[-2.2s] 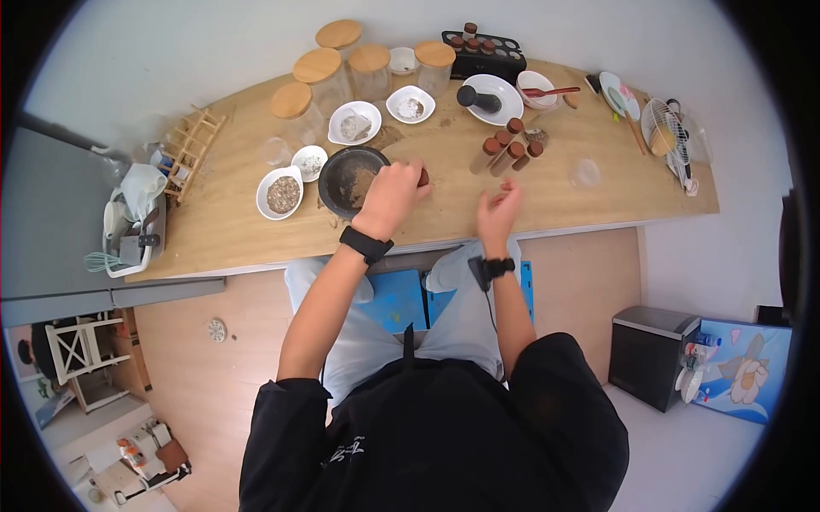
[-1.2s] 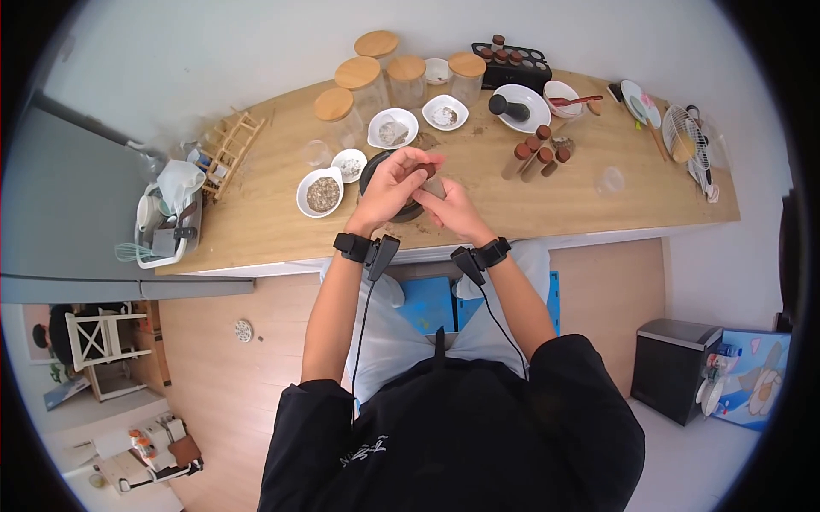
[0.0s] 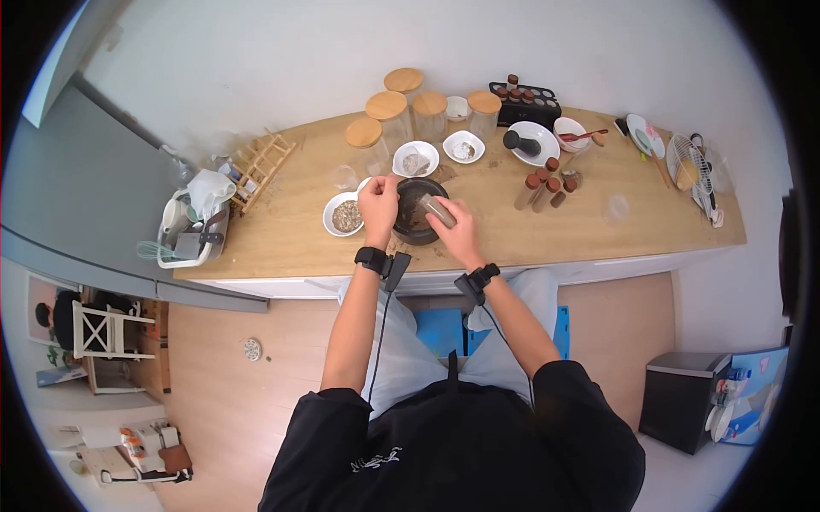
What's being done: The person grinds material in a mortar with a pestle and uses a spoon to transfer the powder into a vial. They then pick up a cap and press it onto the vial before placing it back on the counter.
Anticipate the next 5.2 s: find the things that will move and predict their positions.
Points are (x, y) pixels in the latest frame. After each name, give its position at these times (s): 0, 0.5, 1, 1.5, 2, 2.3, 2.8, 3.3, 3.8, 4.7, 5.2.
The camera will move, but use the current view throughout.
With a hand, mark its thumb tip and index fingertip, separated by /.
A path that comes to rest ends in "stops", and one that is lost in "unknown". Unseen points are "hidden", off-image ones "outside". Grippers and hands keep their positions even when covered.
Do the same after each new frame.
clear glass spice vial: (438, 211) (428, 200) (430, 195) (426, 200) (423, 191) (418, 190) (420, 196) (425, 193) (430, 196) (425, 199) (447, 208)
left hand: (392, 175)/(395, 184) (385, 200)/(379, 205) (391, 207)/(388, 216) stops
right hand: (431, 216)/(439, 197) (425, 206)/(431, 194) (428, 195)/(434, 175) (424, 200)/(429, 179) (420, 188)/(430, 161) (414, 190)/(422, 164) (417, 194)/(426, 176) (416, 195)/(429, 177) (421, 198)/(433, 181) (422, 201)/(428, 187) (452, 216)/(456, 206)

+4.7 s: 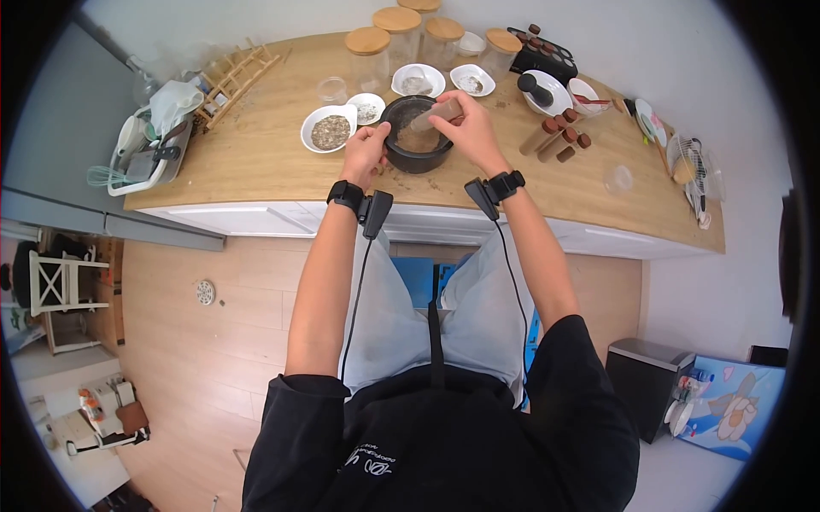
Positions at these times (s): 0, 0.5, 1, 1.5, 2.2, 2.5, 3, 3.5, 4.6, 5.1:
clear glass spice vial: (436, 115) (463, 128) (451, 130) (433, 133) (449, 125) (438, 119) (438, 138) (440, 148) (437, 118) (438, 123)
left hand: (389, 123)/(383, 140) (389, 123)/(383, 140) (388, 123)/(384, 138) (389, 125)/(384, 141) (374, 101)/(380, 115) (392, 84)/(400, 107) (406, 75)/(398, 122) (416, 85)/(410, 116) (378, 109)/(381, 129) (374, 111)/(378, 131)
right hand: (432, 117)/(440, 103) (468, 138)/(473, 128) (468, 132)/(448, 135) (435, 142)/(445, 129) (450, 127)/(459, 119) (461, 120)/(453, 119) (447, 158)/(447, 135) (456, 136)/(424, 158) (443, 122)/(446, 116) (438, 120)/(449, 119)

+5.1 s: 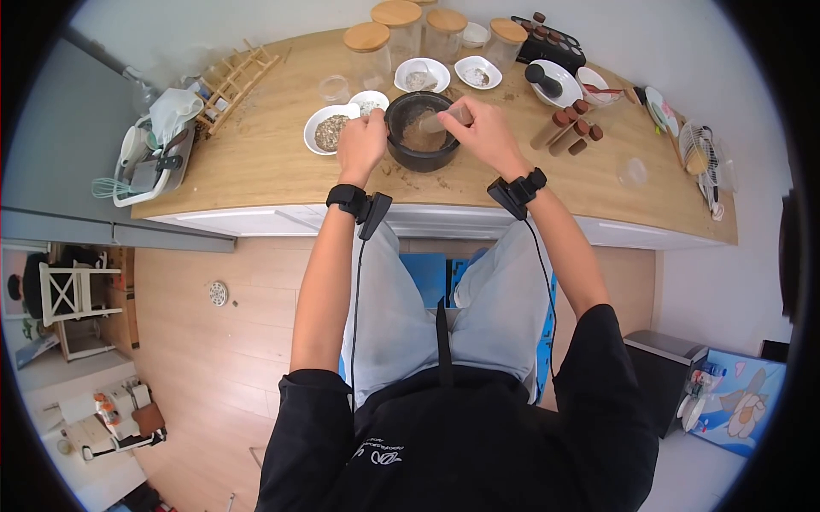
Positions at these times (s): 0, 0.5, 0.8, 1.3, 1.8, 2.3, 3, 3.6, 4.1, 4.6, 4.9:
clear glass spice vial: (443, 120) (455, 110) (441, 117) (450, 130) (454, 125) (457, 136) (520, 129) (520, 120) stops
black stone pestle: (543, 81) (543, 81) (543, 81) (543, 81) (543, 81) (543, 81) (543, 81) (543, 81) (551, 81) (559, 82) (568, 33)
left hand: (376, 110)/(382, 130) (389, 99)/(384, 117) (411, 88)/(405, 114) (422, 91)/(415, 110) (427, 87)/(413, 103) (445, 94)/(429, 111) (428, 142)/(384, 107) (439, 154)/(385, 106) stops
right hand: (443, 118)/(454, 115) (461, 106)/(468, 112) (465, 114)/(454, 123) (462, 124)/(444, 141) (450, 135)/(451, 122) (458, 149)/(450, 155) (507, 137)/(520, 137) (517, 159)/(521, 154) (541, 80)/(527, 74) (562, 74)/(558, 64) (571, 28)/(573, 20)

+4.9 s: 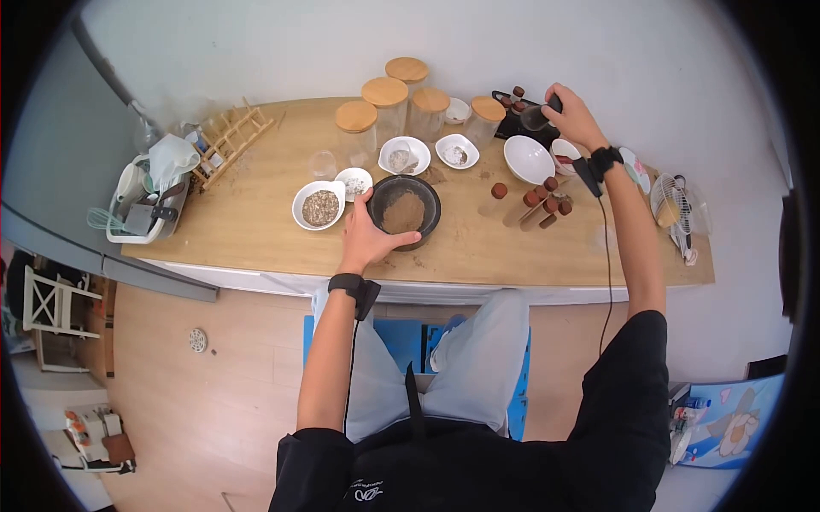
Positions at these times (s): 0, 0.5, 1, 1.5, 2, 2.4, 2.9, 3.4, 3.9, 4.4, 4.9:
black stone pestle: (542, 114) (418, 204) (405, 206) (413, 205) (406, 204) (407, 199) (409, 207) stops
left hand: (417, 236)/(368, 192) (419, 239)/(367, 195) (393, 201)/(373, 181) (368, 188)/(382, 189) stops
right hand: (545, 110)/(547, 102) (425, 191)/(430, 187) (416, 184)/(421, 187) (418, 188)/(424, 191) (417, 178)/(421, 180) (415, 175)/(422, 178) (413, 181)/(417, 184) (416, 177)/(422, 182) (412, 182)/(419, 187) stops

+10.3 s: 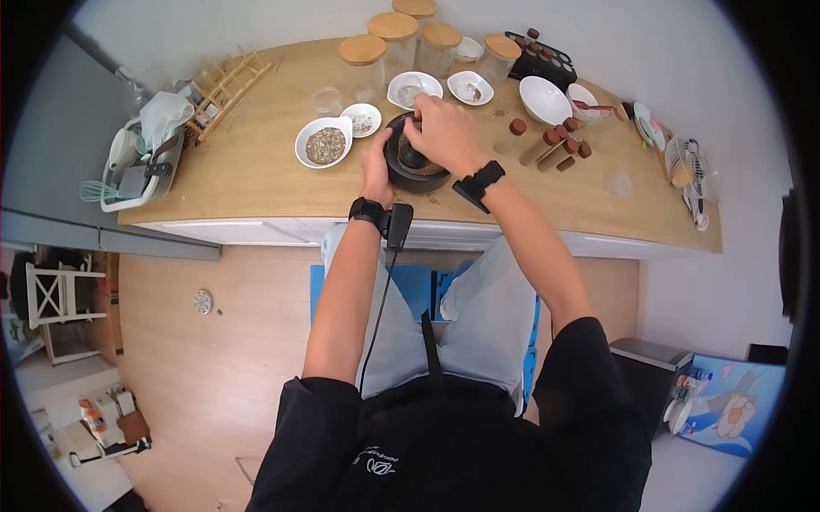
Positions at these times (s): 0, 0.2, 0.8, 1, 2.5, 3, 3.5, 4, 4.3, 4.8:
black stone pestle: (413, 148) (410, 143) (423, 128) (426, 133) (423, 148) (432, 144) (428, 137) (421, 146) (424, 146) (427, 140)
right hand: (410, 119)/(424, 119) (401, 117)/(419, 119) (439, 106)/(445, 113) (437, 110)/(442, 116) (431, 118)/(435, 120) (441, 115)/(446, 120) (442, 107)/(446, 114) (429, 117)/(434, 122) (431, 119)/(439, 122) (436, 107)/(441, 110)

